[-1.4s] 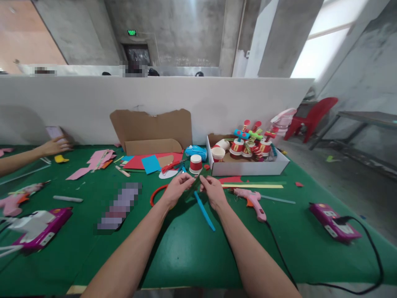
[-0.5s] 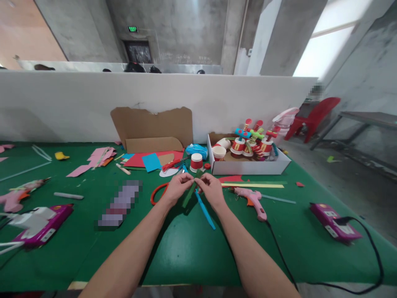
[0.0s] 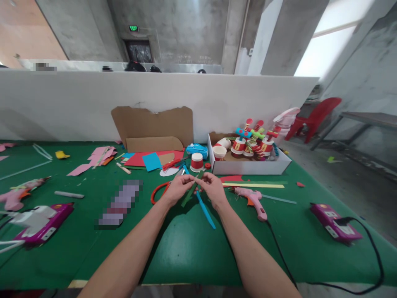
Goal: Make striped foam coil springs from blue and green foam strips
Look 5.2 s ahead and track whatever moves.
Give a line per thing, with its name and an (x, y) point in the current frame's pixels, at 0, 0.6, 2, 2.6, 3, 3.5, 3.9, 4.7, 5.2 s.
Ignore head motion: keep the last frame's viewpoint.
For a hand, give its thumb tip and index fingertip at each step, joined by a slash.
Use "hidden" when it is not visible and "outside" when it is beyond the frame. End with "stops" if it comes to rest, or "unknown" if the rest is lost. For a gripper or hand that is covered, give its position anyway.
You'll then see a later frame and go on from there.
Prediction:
green foam strip: (192, 189) (196, 184) (210, 178) (210, 179) (208, 178) (195, 172) (188, 164) (179, 169) (183, 173)
left hand: (199, 181)/(198, 184) (202, 185)/(199, 188) (196, 179)/(196, 182) (203, 189)/(198, 190) (200, 181)/(195, 186) (183, 169)/(180, 170) (193, 172)/(191, 173) (187, 166)/(190, 170) (185, 165)/(188, 168)
right hand: (195, 178)/(200, 179) (198, 175)/(202, 180) (222, 164)/(224, 171) (221, 165)/(224, 172) (220, 166)/(222, 172) (208, 172)/(212, 175) (199, 175)/(202, 176) (195, 179)/(198, 180) (196, 179)/(199, 181)

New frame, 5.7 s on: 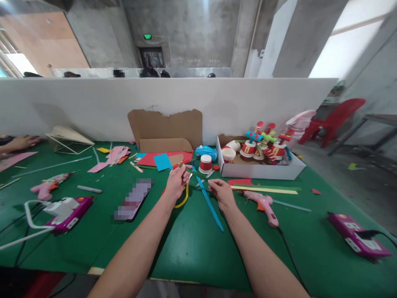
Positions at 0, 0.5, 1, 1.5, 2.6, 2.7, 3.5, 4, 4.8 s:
green foam strip: (195, 175) (204, 166) (191, 173) (197, 177) (195, 172) (196, 172) (195, 178) (202, 177) (216, 181)
left hand: (188, 163)/(192, 168) (177, 158)/(182, 163) (203, 171)/(206, 175) (186, 164)/(187, 167) (204, 178)/(199, 184) (201, 174)/(196, 181) (186, 166)/(184, 167) (202, 174)/(201, 176) (177, 203)/(175, 190)
right hand: (207, 181)/(210, 182) (213, 176)/(217, 178) (204, 182)/(206, 183) (208, 182)/(211, 183) (200, 184)/(198, 187) (200, 184)/(201, 193) (199, 186)/(206, 196) (202, 182)/(197, 179) (215, 173)/(211, 179)

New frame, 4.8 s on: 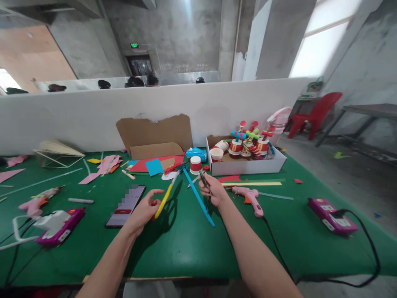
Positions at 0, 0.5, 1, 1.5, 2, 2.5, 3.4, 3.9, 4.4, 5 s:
scissors with red and yellow handles: (167, 193) (173, 209) (180, 211) (182, 211) (182, 210) stops
left hand: (168, 203)/(166, 191) (179, 230)/(188, 206) (181, 228)/(199, 210) (183, 228)/(199, 226) (184, 228)/(198, 216) (188, 226)/(202, 218) (185, 220)/(194, 205) (186, 224)/(196, 209) (187, 227)/(200, 217) (187, 225)/(199, 220)
right hand: (202, 171)/(199, 178) (202, 172)/(199, 176) (201, 172)/(200, 177) (202, 172)/(198, 176) (201, 172)/(198, 176) (201, 174)/(198, 177) (199, 174)/(200, 180) (202, 173)/(203, 179) (201, 172)/(199, 177) (199, 179)/(198, 175)

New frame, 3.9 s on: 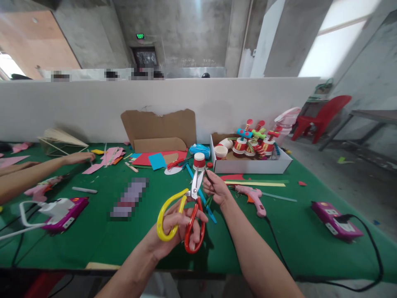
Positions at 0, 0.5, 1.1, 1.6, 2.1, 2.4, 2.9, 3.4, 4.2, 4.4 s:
scissors with red and yellow handles: (189, 204) (191, 205) (190, 204) (190, 204) (190, 203) (191, 204) (190, 204) (187, 203) (166, 191) (164, 200)
left hand: (190, 220)/(201, 206) (191, 223)/(204, 214) (191, 221)/(203, 217) (191, 222)/(202, 218) (192, 220)/(201, 216) (192, 221)/(200, 211) (191, 220)/(199, 210) (190, 219)/(199, 209) (176, 202)/(178, 194) (156, 207)/(159, 195)
right hand: (206, 170)/(207, 176) (206, 169)/(203, 174) (203, 176)/(202, 172) (204, 176)/(200, 170) (203, 176)/(200, 170) (203, 176)/(199, 170) (202, 177)/(199, 171) (203, 171)/(200, 176) (202, 172)/(202, 177) (197, 178)/(196, 175)

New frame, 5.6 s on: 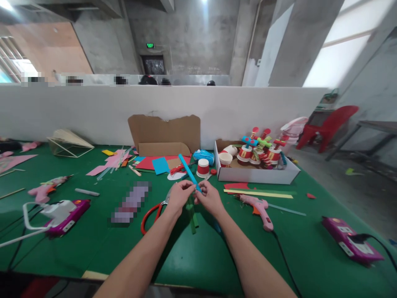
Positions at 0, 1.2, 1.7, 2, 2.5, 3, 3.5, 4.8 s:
blue foam strip: (197, 185) (206, 202) (206, 213) (208, 210) (208, 206) (201, 195) (177, 180) (179, 179)
left hand: (198, 184)/(195, 188) (195, 190)/(201, 191) (196, 192)/(202, 194) (196, 191)/(202, 191) (195, 186)/(198, 185) (208, 195)/(203, 202) (187, 177)/(186, 182) (193, 182)/(188, 188)
right hand: (194, 190)/(198, 189) (197, 191)/(199, 193) (199, 189)/(198, 190) (199, 189)/(199, 189) (202, 184)/(203, 183) (206, 178)/(206, 175) (190, 188)/(192, 197) (190, 190)/(191, 194)

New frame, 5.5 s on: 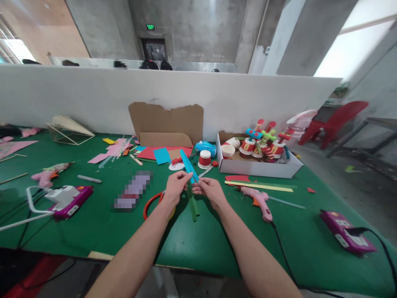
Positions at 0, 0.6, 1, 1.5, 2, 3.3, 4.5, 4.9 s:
left hand: (195, 172)/(189, 180) (196, 174)/(193, 179) (196, 174)/(193, 180) (195, 174)/(192, 180) (191, 169)/(186, 177) (198, 176)/(195, 184) (184, 167)/(182, 166) (173, 165)/(175, 162)

